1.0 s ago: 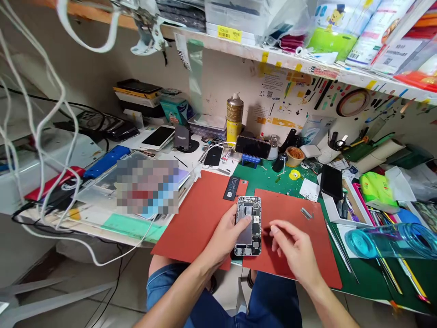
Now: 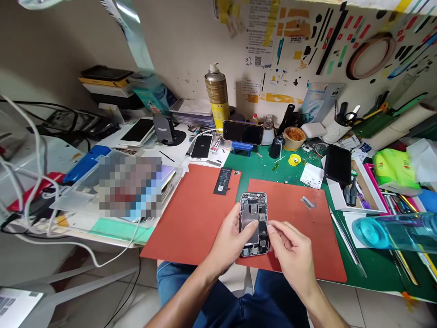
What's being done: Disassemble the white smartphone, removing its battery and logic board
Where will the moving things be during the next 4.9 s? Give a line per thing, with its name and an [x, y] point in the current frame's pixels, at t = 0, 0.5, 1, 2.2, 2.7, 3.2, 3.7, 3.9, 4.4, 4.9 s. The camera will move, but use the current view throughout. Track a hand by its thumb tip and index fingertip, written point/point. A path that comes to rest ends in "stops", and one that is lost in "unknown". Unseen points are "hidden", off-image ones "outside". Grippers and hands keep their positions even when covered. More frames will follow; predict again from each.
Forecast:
opened smartphone chassis: [254, 224] [256, 226] [257, 224] [275, 223] [275, 223] [275, 223] [267, 227] [268, 228] stops
silver screwdriver with red cap: hidden hidden hidden [431, 252] [434, 261] [397, 275] [322, 208] [296, 186] [287, 185] [284, 186]
right hand: [270, 228]/[264, 227] [273, 226]/[267, 231] [270, 243]/[265, 236] outside/[427, 265] outside/[425, 272] [402, 275]/[408, 272] [314, 208]/[336, 182] [291, 184]/[305, 158] [284, 185]/[290, 169] [283, 189]/[288, 171]

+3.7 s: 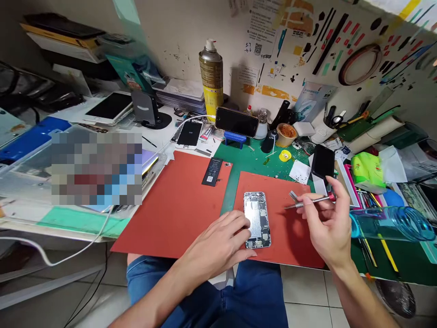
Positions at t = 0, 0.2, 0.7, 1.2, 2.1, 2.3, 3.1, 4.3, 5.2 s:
silver screwdriver with red cap: [311, 201] [290, 179] [280, 179] [277, 180] [272, 182] [271, 185] [267, 189] [269, 188] [297, 175]
left hand: [255, 255]/[247, 242] [256, 257]/[252, 223] [249, 234]/[257, 208] [251, 187]/[256, 196] [248, 204]/[255, 197] [251, 207]/[253, 198] [251, 207]/[254, 199] [249, 212]/[252, 200] [259, 191]/[257, 198]
right hand: [304, 201]/[325, 178] [285, 178]/[301, 153] [277, 179]/[284, 163] [275, 182]/[282, 164] [270, 184]/[271, 168] [267, 188]/[267, 169] [265, 193]/[263, 182] [265, 191]/[266, 178] [300, 170]/[311, 159]

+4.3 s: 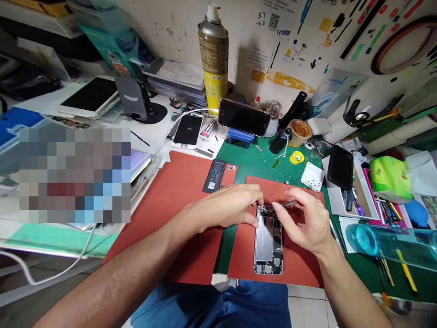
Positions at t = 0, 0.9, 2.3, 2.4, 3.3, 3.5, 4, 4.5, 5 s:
silver screwdriver with red cap: [284, 204] [319, 190] hidden outside [317, 197] [316, 197] [326, 203] [322, 198] [325, 194]
left hand: [257, 225]/[260, 210] [270, 203]/[267, 210] [268, 197]/[268, 198] [268, 197]/[268, 197] unknown
right hand: [278, 206]/[281, 193] [325, 185]/[338, 170] outside outside/[432, 128] [317, 207]/[311, 203] [317, 206]/[310, 202] [324, 209]/[318, 207] [325, 204]/[318, 203] [324, 202]/[319, 201]

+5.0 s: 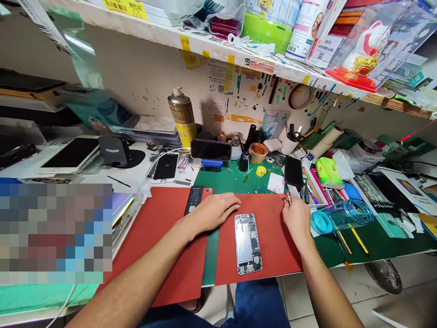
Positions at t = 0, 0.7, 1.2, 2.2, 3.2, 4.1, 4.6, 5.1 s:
silver screwdriver with red cap: [288, 195] [301, 215] [266, 213] [254, 214] stops
left hand: [238, 204]/[240, 209] [234, 233]/[239, 218] [245, 236]/[240, 219] [244, 236]/[240, 220] [244, 237]/[238, 221] [245, 239]/[236, 224] [244, 237]/[238, 222] [245, 237]/[240, 221]
right hand: [288, 201]/[287, 202] [308, 204]/[296, 212] [256, 215]/[268, 204] [249, 216]/[252, 205] [248, 217]/[250, 216] [248, 218]/[249, 215] [248, 218]/[249, 213] [250, 219]/[248, 212]

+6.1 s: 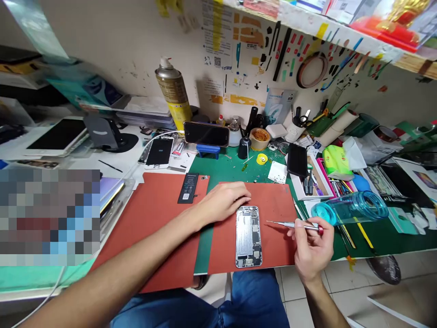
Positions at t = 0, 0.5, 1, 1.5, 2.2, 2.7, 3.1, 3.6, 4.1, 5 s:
silver screwdriver with red cap: [295, 225] [307, 224] [304, 222] [295, 220] [290, 224] hidden hidden hidden hidden [273, 232]
tiny metal bracket: hidden hidden hidden hidden hidden hidden [240, 210] [239, 210] [238, 210] [263, 195]
left hand: [248, 197]/[250, 202] [261, 192]/[262, 194] [252, 194]/[262, 193] [240, 198]/[243, 198] [238, 224]/[241, 208] [239, 224]/[240, 210] [241, 222]/[239, 211] [242, 223]/[239, 211] [241, 223]/[239, 211] [239, 225]/[240, 212]
right hand: [297, 221]/[308, 220] [299, 220]/[305, 219] [295, 218]/[300, 217] [293, 217]/[301, 215] [291, 224]/[298, 227] [262, 224]/[259, 221] [247, 212]/[244, 214] [245, 211]/[241, 214] [245, 211]/[241, 215] [267, 194]/[265, 199]

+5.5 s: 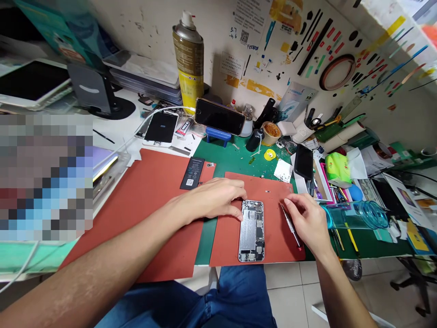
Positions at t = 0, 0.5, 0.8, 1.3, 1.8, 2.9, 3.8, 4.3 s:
silver screwdriver with red cap: [291, 226] [294, 221] [298, 220] [281, 202] [265, 195] [252, 195] [257, 197] hidden
right hand: [286, 200]/[284, 202] [296, 230]/[297, 233] [298, 223]/[301, 224] [282, 203]/[291, 191] [268, 198]/[271, 186] [257, 197]/[258, 200] [258, 198]/[262, 191] unknown

